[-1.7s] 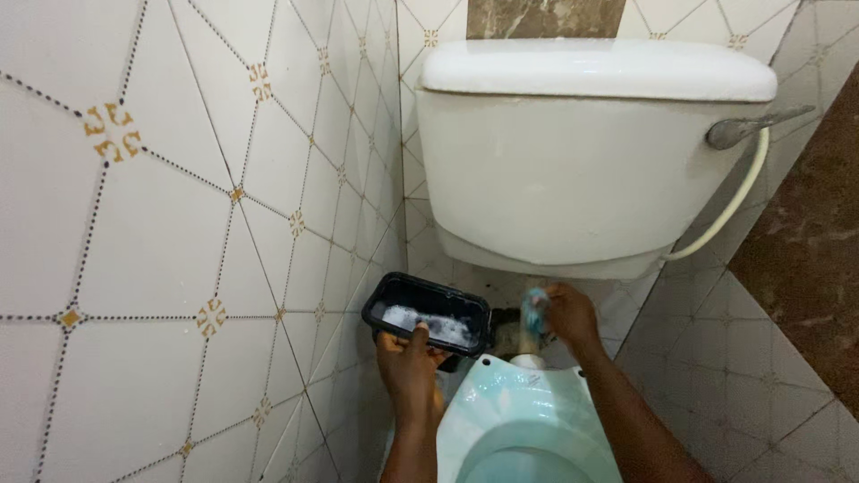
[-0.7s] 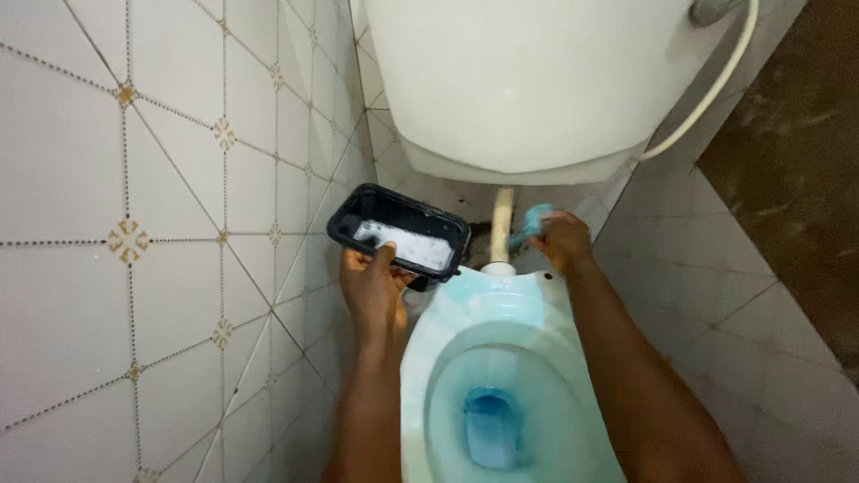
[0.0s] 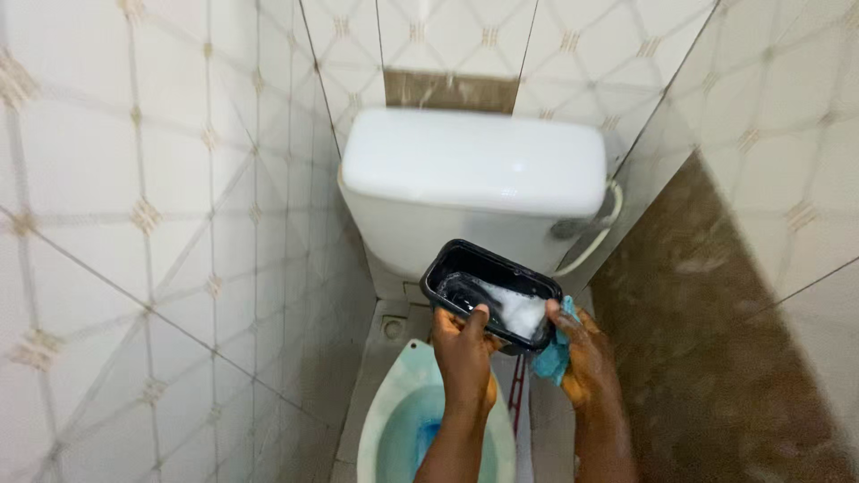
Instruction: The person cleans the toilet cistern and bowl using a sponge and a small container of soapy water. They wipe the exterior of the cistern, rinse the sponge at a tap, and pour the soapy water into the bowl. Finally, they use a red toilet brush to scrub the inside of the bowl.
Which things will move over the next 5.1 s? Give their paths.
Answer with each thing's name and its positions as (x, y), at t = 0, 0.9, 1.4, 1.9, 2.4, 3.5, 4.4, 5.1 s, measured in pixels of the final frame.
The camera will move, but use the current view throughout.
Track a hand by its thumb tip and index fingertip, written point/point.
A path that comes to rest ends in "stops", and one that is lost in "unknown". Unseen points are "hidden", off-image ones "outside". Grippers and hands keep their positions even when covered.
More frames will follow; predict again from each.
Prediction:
black plastic container: (491, 295) (502, 104) (437, 96) (508, 71) (435, 135) (356, 140) (374, 137) (382, 138)
blue sponge cloth: (556, 346) (548, 104) (468, 108) (538, 136) (543, 157) (434, 171) (491, 138) (495, 143)
left hand: (483, 306)/(474, 299) (463, 166)/(454, 138) (416, 165)/(389, 132) (485, 145)/(469, 118) (395, 133)/(400, 159) (335, 155)/(351, 173) (347, 153)/(350, 180) (356, 154)/(362, 187)
right hand: (554, 305)/(548, 305) (513, 96)/(538, 89) (445, 105)/(464, 89) (532, 132)/(533, 95) (518, 146)/(552, 131) (397, 173)/(394, 157) (493, 134)/(494, 118) (503, 135)/(495, 125)

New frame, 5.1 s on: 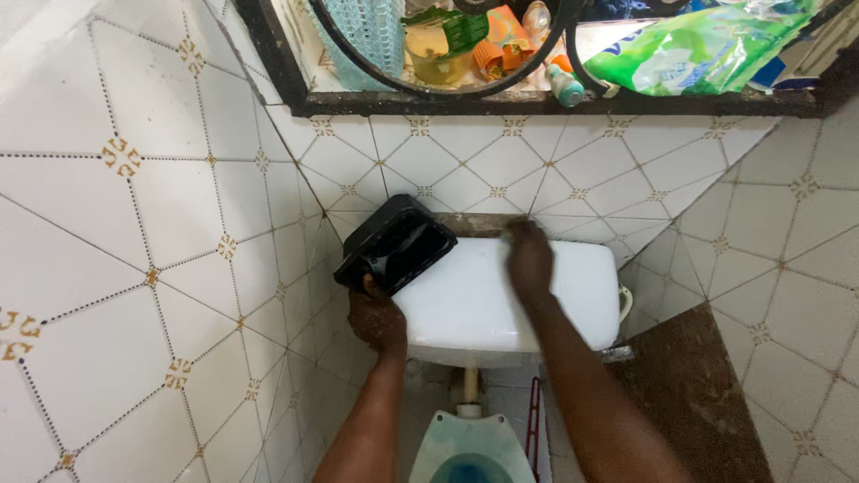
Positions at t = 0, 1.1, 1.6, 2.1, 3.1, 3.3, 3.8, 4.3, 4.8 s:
black plastic container: (395, 246) (379, 244) (379, 244) (366, 288) (418, 449) outside outside outside outside
blue sponge cloth: (511, 235) hidden (536, 234) (535, 260) (441, 426) outside stops
left hand: (370, 272)/(376, 294) (356, 274)/(358, 286) (355, 276)/(357, 290) (352, 317)/(375, 336) outside outside outside outside outside
right hand: (521, 238)/(512, 225) (438, 241)/(434, 220) (547, 250)/(542, 231) (523, 287)/(524, 270) (433, 476)/(435, 436) outside outside outside outside

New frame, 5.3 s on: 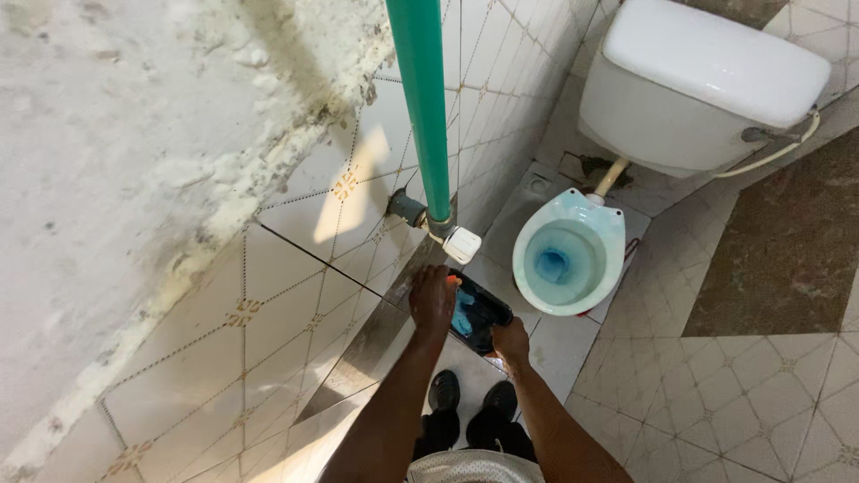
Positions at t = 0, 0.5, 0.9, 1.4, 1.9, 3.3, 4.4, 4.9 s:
black plastic container: (475, 314) (452, 299) (472, 308) (471, 294) (470, 293) (457, 311) (464, 314) (463, 302)
blue sponge cloth: (462, 314) (462, 314) (459, 304) (456, 291) (452, 277) (465, 295) (465, 295) hidden
red tap handle: (452, 279) (430, 264) (430, 264) (430, 264) (430, 264) (451, 282) (428, 285) (428, 285)
left hand: (455, 281)/(442, 273) (446, 305)/(435, 298) (451, 307)/(441, 301) (450, 299)/(439, 293) (443, 300)/(442, 296) (451, 287)/(454, 291) (445, 300)/(441, 299) (440, 303)/(434, 288)
right hand: (492, 325)/(501, 323) (470, 310)/(480, 292) (457, 286)/(447, 283) (458, 276)/(451, 267) (451, 282)/(446, 287) (471, 316)/(483, 314) (480, 320)/(490, 315) (448, 296)/(452, 283)

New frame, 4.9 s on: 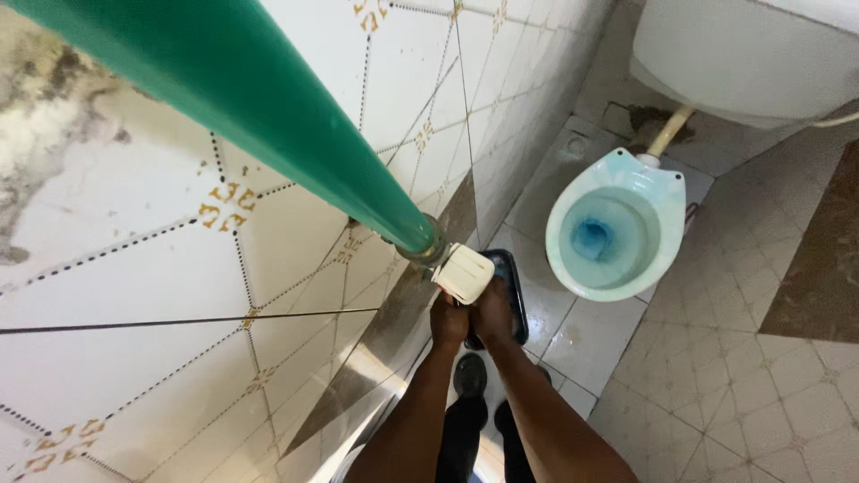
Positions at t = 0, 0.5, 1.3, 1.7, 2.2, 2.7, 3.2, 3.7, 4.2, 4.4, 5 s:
black plastic container: (491, 298) (497, 296) (495, 302) (501, 300) (493, 315) (500, 316) (498, 320) (507, 334) (618, 339) (728, 278) outside
blue sponge cloth: hidden hidden hidden hidden (539, 338) (539, 352) (538, 341) (551, 363) (689, 401) (797, 360) outside
left hand: (464, 298)/(457, 279) (478, 303)/(469, 304) (471, 311)/(470, 305) (473, 311)/(473, 298) (476, 330)/(474, 323) (470, 314)/(434, 307) (482, 266)/(473, 268) (486, 297)/(480, 293) (604, 239)/(593, 224) (665, 169)/(650, 157) (767, 28)/outside
right hand: (473, 291)/(479, 275) (479, 286)/(475, 286) (478, 307)/(482, 290) (477, 303)/(484, 304) (521, 337)/(543, 332) (527, 345)/(529, 338) (520, 339)/(523, 335) (540, 357)/(538, 352) (669, 378)/(660, 372) (781, 324)/(768, 327) outside

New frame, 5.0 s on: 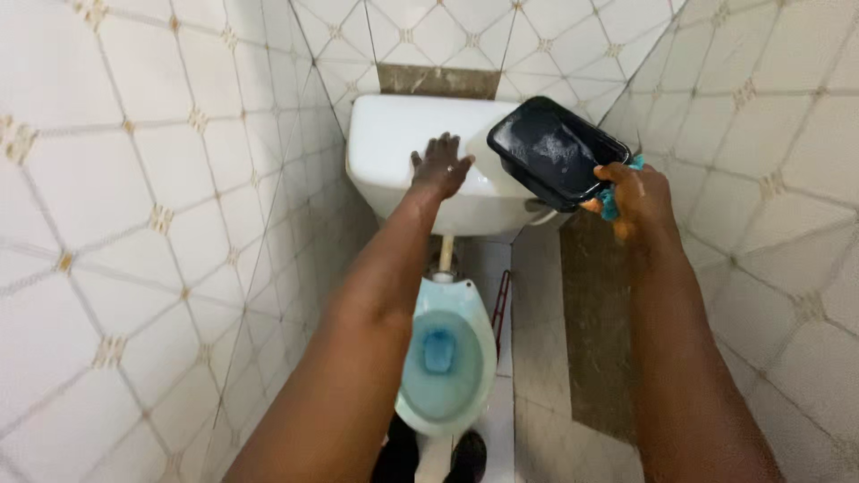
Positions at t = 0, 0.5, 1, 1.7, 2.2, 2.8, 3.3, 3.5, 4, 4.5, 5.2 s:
black plastic container: (557, 153) (542, 147) (530, 134) (516, 129) (506, 139) (499, 122) (479, 122) (477, 120) (455, 115) (479, 122) (472, 135)
blue sponge cloth: (616, 192) (593, 175) (583, 157) (567, 150) (558, 147) (547, 129) (529, 129) (525, 128) (499, 118) (518, 117) (520, 135)
left hand: (471, 160)/(456, 137) (483, 155)/(472, 126) (482, 155)/(483, 140) (456, 138)/(432, 116) (459, 153)/(451, 117) (450, 138)/(419, 113) (425, 127)/(399, 108) (425, 125)/(397, 107) (411, 136)/(381, 115) (381, 130)/(354, 134) (399, 135)/(381, 115)
right hand: (604, 166)/(607, 169) (580, 150)/(593, 157) (570, 132)/(571, 145) (552, 124)/(562, 132) (546, 123)/(547, 127) (533, 107)/(538, 110) (513, 109)/(518, 109) (508, 107)/(514, 109) (481, 98)/(491, 99) (500, 101)/(511, 99) (502, 113)/(506, 116)

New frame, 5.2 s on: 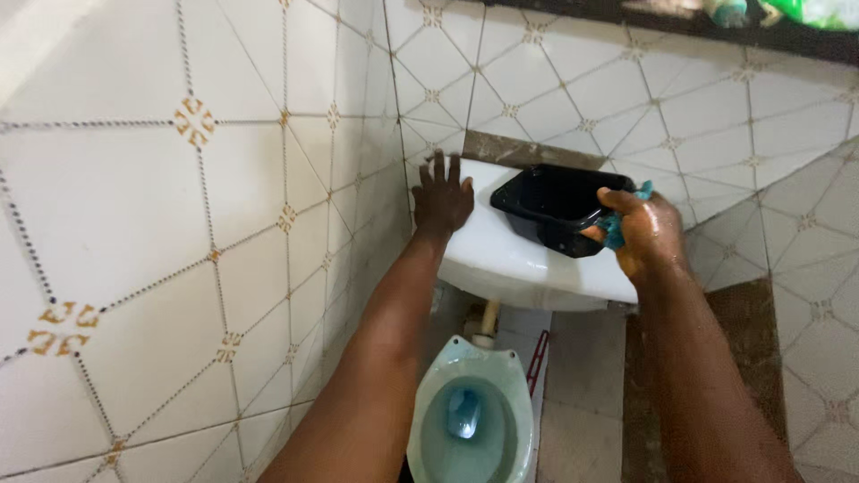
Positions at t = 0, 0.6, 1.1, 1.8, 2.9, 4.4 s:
black plastic container: (561, 208) (539, 202) (518, 213) (669, 213) (747, 233) (573, 348)
blue sponge cloth: (620, 220) (593, 188) (578, 195) (740, 203) (815, 232) (609, 437)
left hand: (468, 182)/(450, 156) (473, 201)/(452, 175) (429, 206)/(415, 214) (576, 227)/(570, 189) (620, 237)/(621, 197) (420, 346)/(417, 362)
right hand: (605, 193)/(606, 193) (560, 189)/(573, 176) (547, 201)/(559, 190) (705, 201)/(724, 200) (764, 230)/(809, 241) (605, 405)/(609, 408)

